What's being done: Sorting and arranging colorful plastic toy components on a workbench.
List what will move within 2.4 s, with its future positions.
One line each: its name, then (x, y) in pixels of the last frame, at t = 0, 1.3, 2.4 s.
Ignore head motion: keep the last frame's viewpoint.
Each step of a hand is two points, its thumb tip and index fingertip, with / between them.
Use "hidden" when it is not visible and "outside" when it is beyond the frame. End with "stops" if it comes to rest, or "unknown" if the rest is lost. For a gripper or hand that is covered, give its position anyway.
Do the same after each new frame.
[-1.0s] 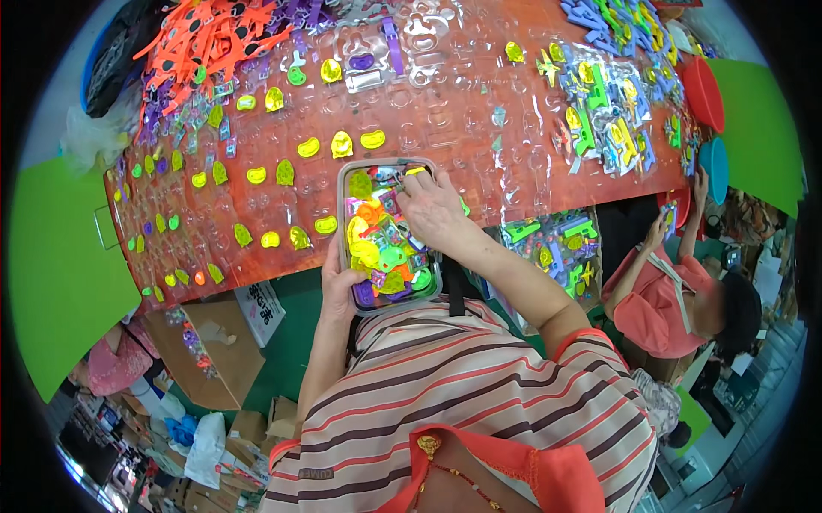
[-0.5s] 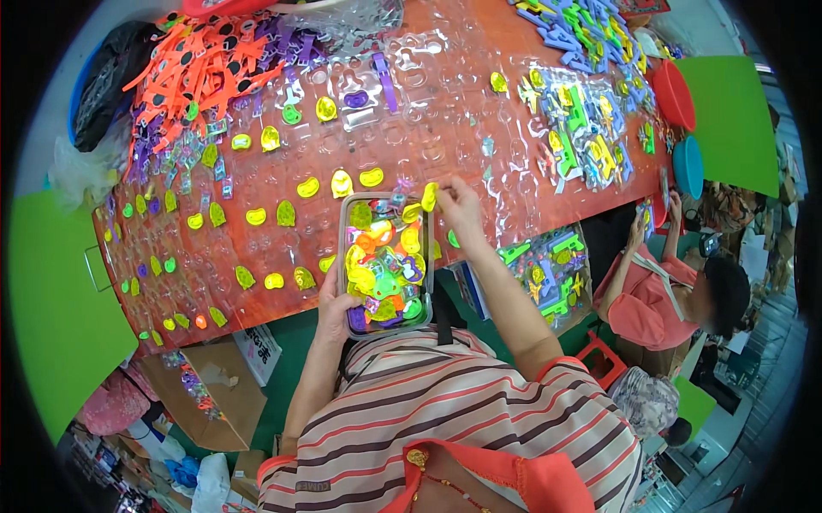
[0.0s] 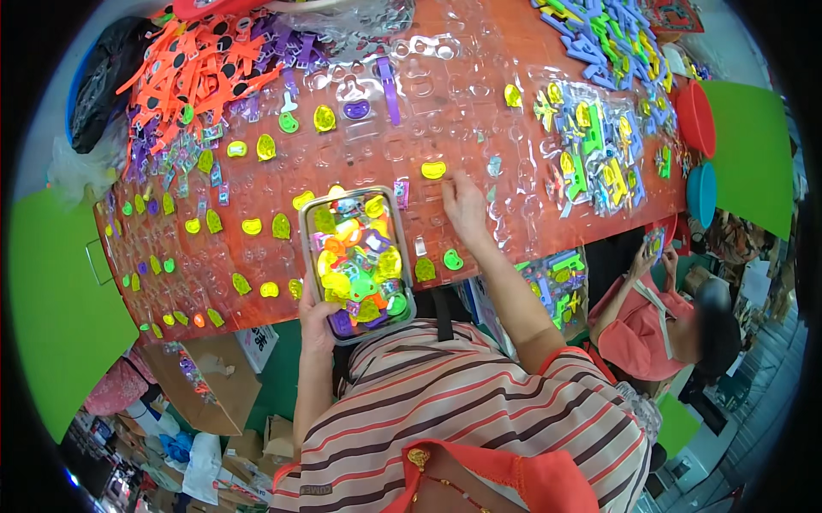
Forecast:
clear plastic container of colorful toy parts: (357, 263) (389, 234) (413, 205)
yellow oval plastic toy piece: (374, 206) (412, 172) (421, 88)
left hand: (337, 307)/(321, 258) (366, 274)/(348, 224) (387, 242)/(372, 195)
right hand: (443, 182)/(446, 175) (421, 178)/(411, 161) (405, 166)/(394, 153)

